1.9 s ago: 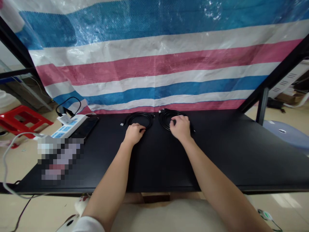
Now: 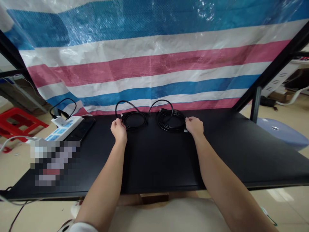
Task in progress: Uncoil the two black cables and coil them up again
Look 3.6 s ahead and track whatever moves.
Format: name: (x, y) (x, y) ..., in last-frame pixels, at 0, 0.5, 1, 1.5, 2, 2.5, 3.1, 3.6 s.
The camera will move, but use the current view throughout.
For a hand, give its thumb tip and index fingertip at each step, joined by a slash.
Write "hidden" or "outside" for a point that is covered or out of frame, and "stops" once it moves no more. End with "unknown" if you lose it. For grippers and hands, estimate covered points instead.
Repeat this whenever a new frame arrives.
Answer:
black cable: (162, 114) (154, 115) (158, 116) (153, 115) (156, 112) (168, 112) (161, 120) (143, 120)
left hand: (117, 118)/(120, 122) (113, 123)/(114, 123) (110, 124)/(111, 124) (115, 119)/(117, 121) (125, 115)/(126, 119) unknown
right hand: (184, 118)/(184, 121) (188, 117)/(189, 116) (211, 112)/(208, 116) (170, 114)/(176, 119) (165, 118)/(176, 121) (170, 112)/(178, 118) (179, 106)/(175, 123) (154, 121)/(155, 121)

